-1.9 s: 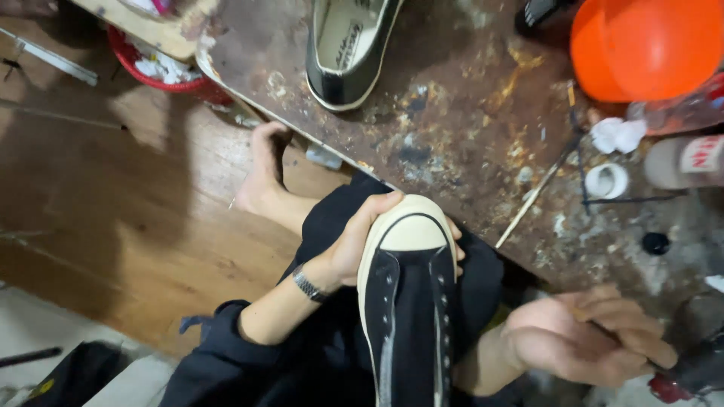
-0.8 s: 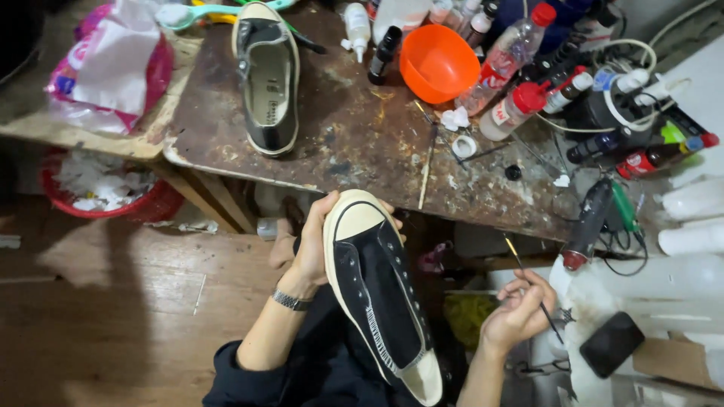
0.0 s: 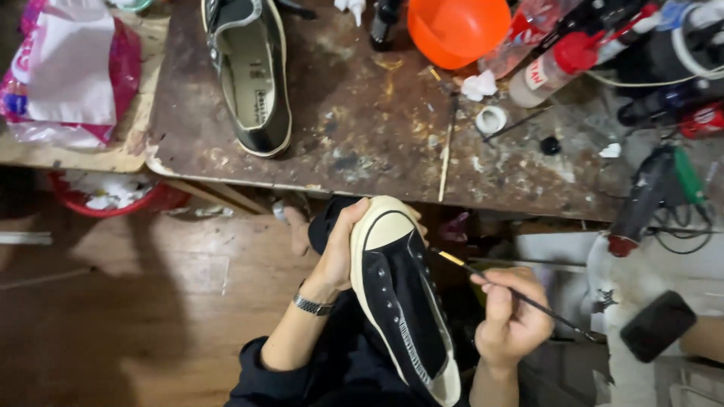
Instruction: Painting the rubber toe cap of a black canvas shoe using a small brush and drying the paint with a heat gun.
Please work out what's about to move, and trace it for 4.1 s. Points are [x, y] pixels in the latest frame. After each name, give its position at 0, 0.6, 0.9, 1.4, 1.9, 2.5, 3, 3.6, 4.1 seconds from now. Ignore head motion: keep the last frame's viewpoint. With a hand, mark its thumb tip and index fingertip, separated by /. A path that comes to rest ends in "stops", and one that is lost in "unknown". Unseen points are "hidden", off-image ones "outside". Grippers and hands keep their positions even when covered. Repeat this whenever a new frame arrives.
black canvas shoe with cream toe cap: [404, 300] [401, 307] [392, 301] [425, 305] [462, 326] [472, 346] [467, 339] [461, 336] [439, 328]
small black paintbrush: [515, 294] [480, 298] [602, 299] [706, 287] outside outside [709, 299] [683, 285] [705, 289]
black heat gun with red nozzle: [641, 198] [641, 198] [641, 198] [640, 198] outside [633, 308] [622, 306] [595, 300] [617, 308]
left hand: [367, 200]/[418, 218] [366, 210]/[416, 225] [354, 215]/[399, 228] [395, 207]/[427, 222] [432, 236]/[473, 258] [444, 258]/[476, 272] [440, 255]/[472, 269] [440, 250]/[475, 270] [450, 238]/[478, 268]
right hand: [500, 281]/[491, 278] [451, 280]/[442, 279] [589, 284]/[586, 273] [638, 167]/[668, 168] outside [653, 317]/[694, 283] [632, 314]/[678, 281] [596, 310]/[656, 276] [623, 331]/[680, 290]

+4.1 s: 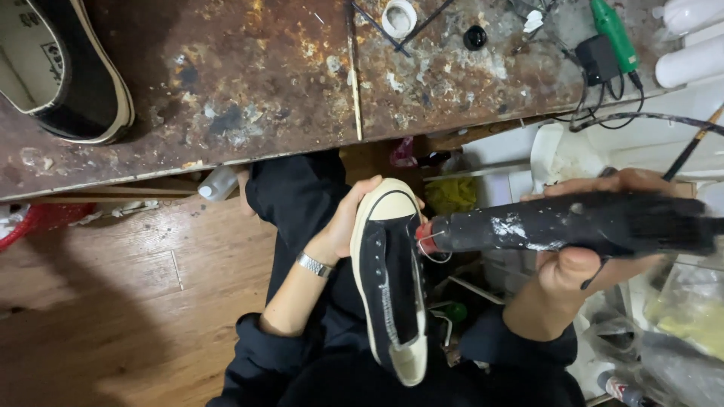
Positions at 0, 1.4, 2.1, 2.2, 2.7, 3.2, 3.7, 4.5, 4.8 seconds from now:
black canvas shoe with cream toe cap: [390, 279] [384, 292] [383, 293] [383, 293] [382, 292] [382, 293] [378, 295] stops
small black paintbrush: [662, 183] [658, 210] [644, 206] [636, 208] [646, 201] [628, 201] [638, 200] [648, 207] [628, 209]
black heat gun with red nozzle: [566, 225] [550, 255] [542, 252] [539, 253] [542, 248] [535, 249] [540, 252] [540, 254] [531, 261]
left hand: [382, 178]/[419, 203] [394, 196]/[424, 217] [393, 196]/[424, 218] [394, 197]/[424, 218] [393, 197]/[423, 218] [392, 197]/[424, 217] [388, 197]/[427, 214] stops
right hand: [574, 254]/[633, 189] [553, 302]/[611, 215] [534, 287]/[602, 211] [533, 283]/[618, 220] [536, 293]/[594, 206] [532, 293]/[592, 205] [544, 298]/[595, 211] [552, 308]/[606, 216] [532, 309]/[585, 222]

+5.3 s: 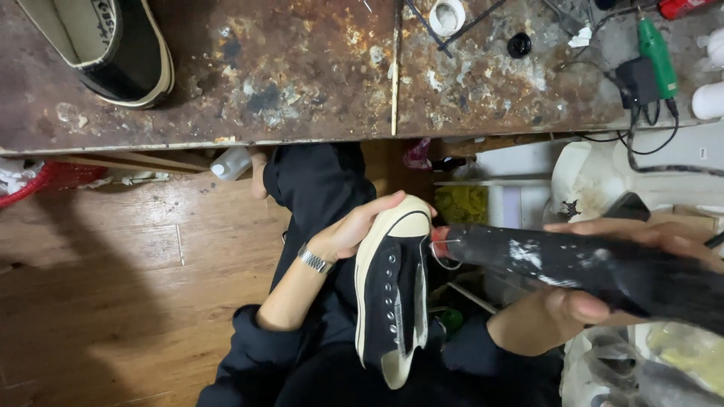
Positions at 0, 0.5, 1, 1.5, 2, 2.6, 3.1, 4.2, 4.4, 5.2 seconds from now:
black canvas shoe with cream toe cap: [391, 289] [387, 261] [385, 254] [383, 260] [380, 267] [377, 268] [370, 268] [380, 274] stops
small black paintbrush: [710, 242] [597, 288] [591, 300] [577, 319] [575, 326] [569, 336] [549, 333] [553, 330] [550, 329] [621, 238]
black heat gun with red nozzle: [588, 267] [562, 235] [557, 245] [559, 263] [549, 270] [545, 280] [528, 280] [533, 278] [529, 278] [518, 266]
left hand: [403, 194]/[434, 215] [330, 199]/[366, 188] [308, 228]/[339, 197] [307, 251]/[330, 212] [301, 261]/[333, 226] [298, 266]/[329, 231] [300, 277]/[325, 237] [303, 262]/[335, 229] [305, 262]/[336, 228] [304, 249]/[333, 219]
right hand: [588, 301]/[665, 229] [590, 246]/[644, 210] [580, 260]/[655, 219] [566, 285]/[647, 238] [555, 299]/[659, 244] [542, 320]/[636, 262] [530, 322]/[608, 253] [529, 329]/[592, 246] [523, 327]/[600, 254] [483, 295]/[572, 228]

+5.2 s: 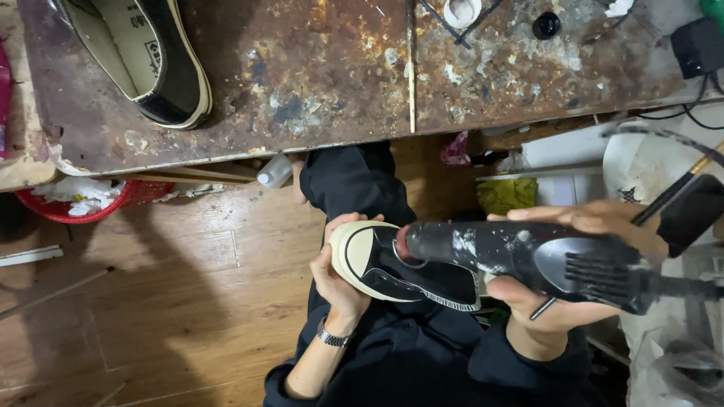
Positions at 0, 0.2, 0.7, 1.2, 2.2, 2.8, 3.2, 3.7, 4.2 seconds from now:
small black paintbrush: [636, 223] [637, 224] [629, 217] [634, 238] [628, 243] [634, 243] [637, 241] [629, 240] [624, 221]
black heat gun with red nozzle: [525, 256] [523, 256] [526, 262] [519, 266] [511, 269] [516, 270] [520, 271] [514, 268] [522, 266]
right hand: [490, 286]/[583, 215] [489, 287]/[591, 213] [495, 293]/[601, 244] [490, 302]/[586, 228] [481, 319]/[571, 244] [493, 311]/[581, 240] [494, 305]/[579, 238] [478, 301]/[566, 231] [499, 290]/[602, 231]

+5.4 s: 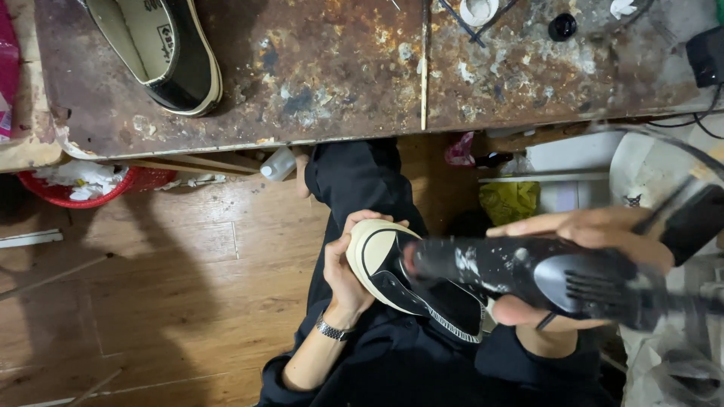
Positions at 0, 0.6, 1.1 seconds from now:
right hand: [496, 310]/[563, 225] [492, 308]/[569, 227] [506, 297]/[603, 230]

